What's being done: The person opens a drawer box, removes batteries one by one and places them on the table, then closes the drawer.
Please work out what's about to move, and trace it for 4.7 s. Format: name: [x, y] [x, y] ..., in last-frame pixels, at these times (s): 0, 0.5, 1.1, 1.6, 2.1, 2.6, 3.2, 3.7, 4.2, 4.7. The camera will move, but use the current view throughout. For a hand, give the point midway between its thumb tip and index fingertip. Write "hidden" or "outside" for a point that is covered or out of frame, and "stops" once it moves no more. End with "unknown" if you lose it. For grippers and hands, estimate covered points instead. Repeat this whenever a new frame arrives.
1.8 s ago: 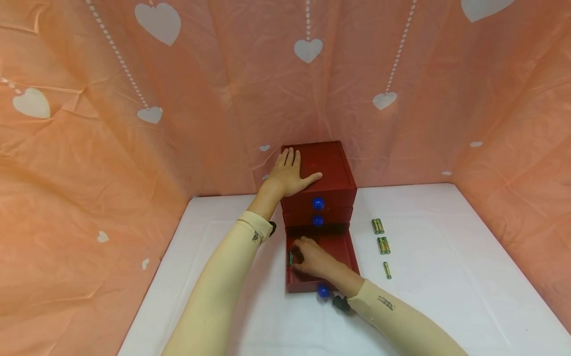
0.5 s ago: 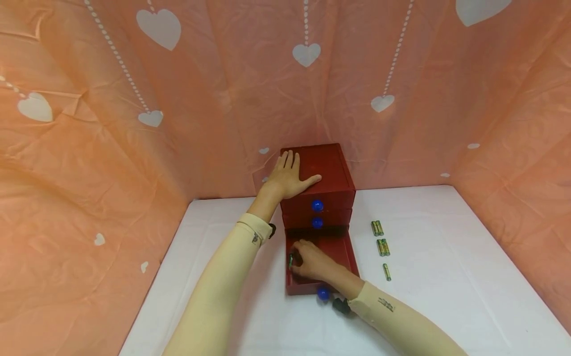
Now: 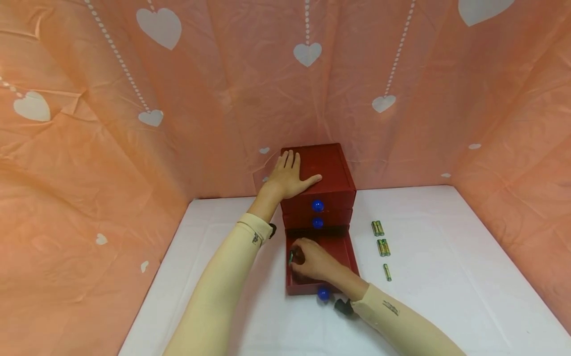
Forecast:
green battery: [291, 258] [293, 256] [298, 254] [311, 253] [326, 252] [340, 251] [356, 251] [372, 251] [384, 255] [391, 265]
right hand: [288, 259] [289, 259] [294, 256] [307, 256] [323, 254] [337, 253] [353, 254] [369, 253] [380, 259] [389, 268]

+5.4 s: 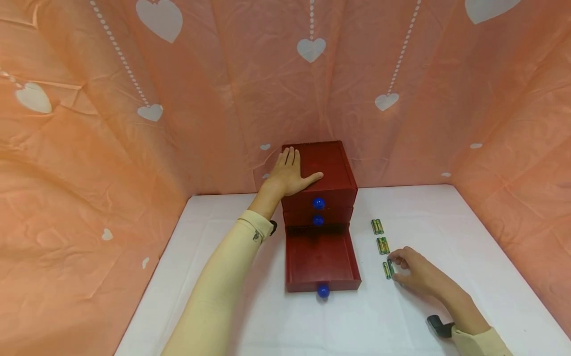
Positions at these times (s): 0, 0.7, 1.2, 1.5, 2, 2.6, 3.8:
right hand: [388, 270] [388, 270] [388, 269] [386, 268] [374, 264] [355, 277] [330, 307]

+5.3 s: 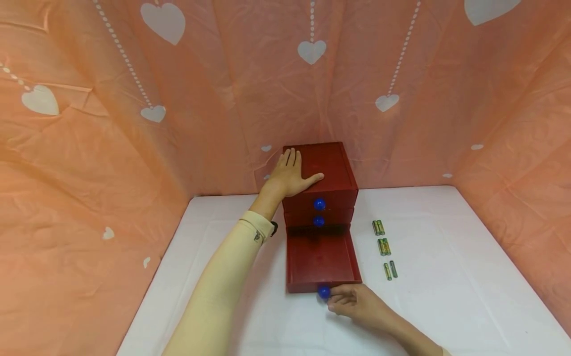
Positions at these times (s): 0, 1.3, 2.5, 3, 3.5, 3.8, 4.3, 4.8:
red drawer with blue knob: [322, 261] [321, 252] [320, 243] [320, 240] [319, 237] stops
right hand: [325, 303] [322, 285] [321, 269] [319, 261] [319, 255] [319, 252] [319, 247] [319, 244]

